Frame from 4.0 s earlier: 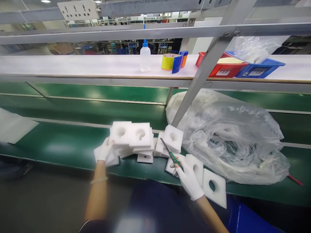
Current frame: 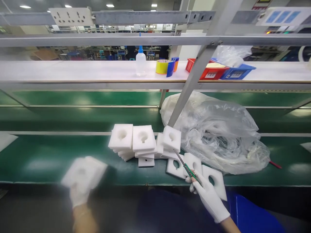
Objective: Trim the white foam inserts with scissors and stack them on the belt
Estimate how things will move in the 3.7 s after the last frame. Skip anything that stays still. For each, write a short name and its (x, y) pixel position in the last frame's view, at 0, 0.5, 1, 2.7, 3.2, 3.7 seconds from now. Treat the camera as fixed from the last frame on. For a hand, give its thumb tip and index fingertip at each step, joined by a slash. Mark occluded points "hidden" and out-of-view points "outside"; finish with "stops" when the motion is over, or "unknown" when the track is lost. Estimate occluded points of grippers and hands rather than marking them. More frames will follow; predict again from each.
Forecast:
green-handled scissors: (187, 168) (199, 169) (209, 172) (171, 157) (158, 156) (197, 159)
pair of white foam inserts: hidden (132, 121) (140, 129) (136, 128) stops
right hand: (190, 177)/(188, 172) (202, 176)/(197, 171) (212, 181)/(206, 174) (173, 163)/(170, 161) (159, 159)/(156, 155) (198, 162)/(193, 159)

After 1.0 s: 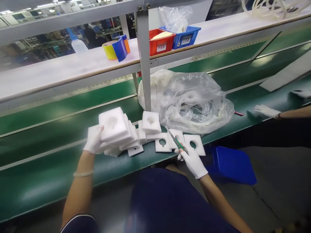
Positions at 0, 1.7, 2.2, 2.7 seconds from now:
green-handled scissors: (177, 142) (149, 140) (138, 143) (171, 133)
left hand: (101, 125)/(105, 126) (124, 153)/(126, 150) unknown
right hand: (178, 148)/(176, 144) (151, 145)/(148, 143) (139, 145)/(137, 143) (172, 135)/(168, 134)

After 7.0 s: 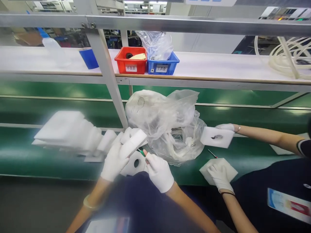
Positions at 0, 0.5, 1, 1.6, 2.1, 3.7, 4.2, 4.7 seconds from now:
green-handled scissors: (142, 152) (136, 152) (135, 150) (132, 160) (148, 156) (175, 167) (161, 166) (177, 163)
white foam insert: hidden hidden (134, 143) (104, 148) (102, 168) (153, 166) (153, 167) hidden
white foam insert: hidden hidden hidden (123, 162) (123, 162) (123, 162) (122, 167) (151, 161)
right hand: (150, 162)/(144, 151) (144, 164)/(138, 153) (142, 164)/(136, 151) (142, 168)/(135, 158) (152, 164)/(149, 154) (172, 175)/(172, 169) (162, 173)/(163, 167) (174, 172)/(175, 166)

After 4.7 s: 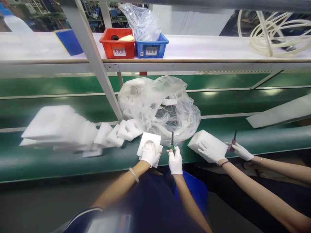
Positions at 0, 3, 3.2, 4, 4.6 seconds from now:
green-handled scissors: (173, 144) (180, 141) (165, 143) (179, 142) (164, 144)
white foam insert: (135, 127) (153, 144) (156, 146) (156, 146) hidden
white foam insert: (125, 130) (125, 130) (137, 135) (130, 127) (157, 144)
white foam insert: (115, 136) (115, 136) (115, 136) (119, 138) (122, 139)
left hand: (161, 152)/(154, 145) (143, 140)/(142, 135) (143, 140)/(139, 137) (126, 129)/(124, 129) (125, 138)/(115, 137)
right hand: (171, 151)/(171, 147) (177, 147)/(176, 143) (166, 149)/(166, 144) (178, 148)/(177, 144) (166, 150)/(165, 144)

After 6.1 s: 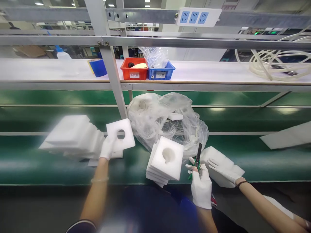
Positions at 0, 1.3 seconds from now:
green-handled scissors: (198, 159) (209, 147)
stack of white foam inserts: (166, 161) (180, 164)
left hand: (117, 137)/(115, 135) (163, 153)/(169, 148)
right hand: (193, 167)/(193, 161) (198, 160)/(189, 150)

